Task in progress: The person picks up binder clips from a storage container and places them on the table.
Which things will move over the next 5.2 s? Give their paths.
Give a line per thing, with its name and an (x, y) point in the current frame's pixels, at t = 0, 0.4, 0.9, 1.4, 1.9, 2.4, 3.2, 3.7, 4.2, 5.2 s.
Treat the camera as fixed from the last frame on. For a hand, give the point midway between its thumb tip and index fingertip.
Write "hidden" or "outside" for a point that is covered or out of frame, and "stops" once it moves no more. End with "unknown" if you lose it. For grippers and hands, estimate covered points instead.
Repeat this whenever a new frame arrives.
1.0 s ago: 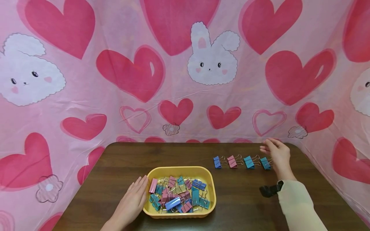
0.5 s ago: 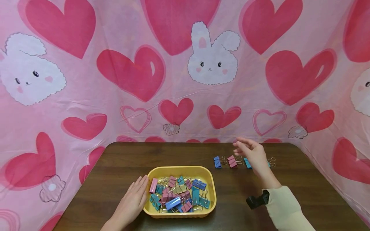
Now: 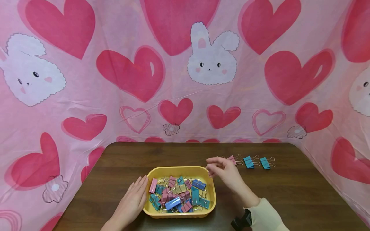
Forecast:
small pink binder clip: (186, 207) (186, 207) (186, 207) (186, 207) (188, 209) (188, 206) (196, 179) (215, 166) (220, 168) (220, 173)
right hand: (207, 165) (185, 188) (181, 198) (180, 202) (183, 208) (184, 203) (200, 175) (220, 164) (225, 167) (226, 172)

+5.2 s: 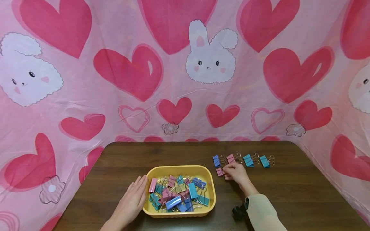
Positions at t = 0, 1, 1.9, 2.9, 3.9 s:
right hand: (225, 171) (214, 166) (187, 191) (178, 205) (186, 191)

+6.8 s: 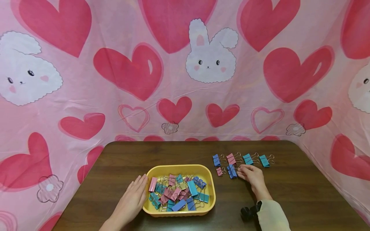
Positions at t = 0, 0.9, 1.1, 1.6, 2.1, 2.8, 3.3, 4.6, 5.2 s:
large teal binder clip: (193, 188) (193, 188) (193, 188) (193, 188) (193, 188) (193, 188) hidden (189, 183) (200, 170)
right hand: (242, 168) (243, 169) (244, 167) (242, 157) (220, 160) (190, 181) (184, 187) (196, 176) (210, 163)

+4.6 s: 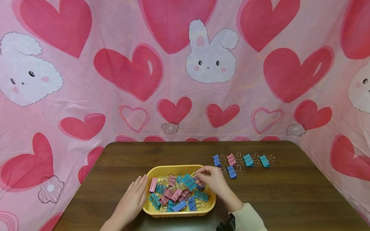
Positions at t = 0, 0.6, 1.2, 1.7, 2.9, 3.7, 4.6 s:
large teal binder clip: (190, 183) (200, 170) (221, 161) (238, 163) (248, 172) stops
right hand: (196, 176) (210, 163) (233, 156) (251, 158) (259, 166) (263, 159) (218, 162)

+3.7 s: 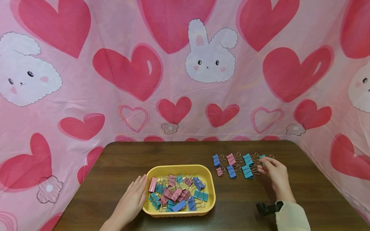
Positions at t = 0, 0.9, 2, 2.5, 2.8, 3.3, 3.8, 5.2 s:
pink binder clip: (176, 194) (176, 194) (176, 194) (175, 196) (175, 196) (179, 188) (188, 181) (240, 157)
right hand: (262, 159) (218, 162) (181, 190) (177, 198) (177, 199) (183, 190) (193, 178) (251, 154)

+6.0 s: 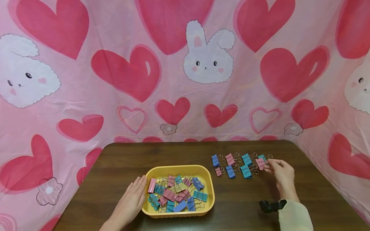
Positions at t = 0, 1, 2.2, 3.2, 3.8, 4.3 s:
pink binder clip: (261, 164) (262, 171) stops
right hand: (270, 161) (270, 168) (252, 147) (195, 177) (187, 191) (184, 197)

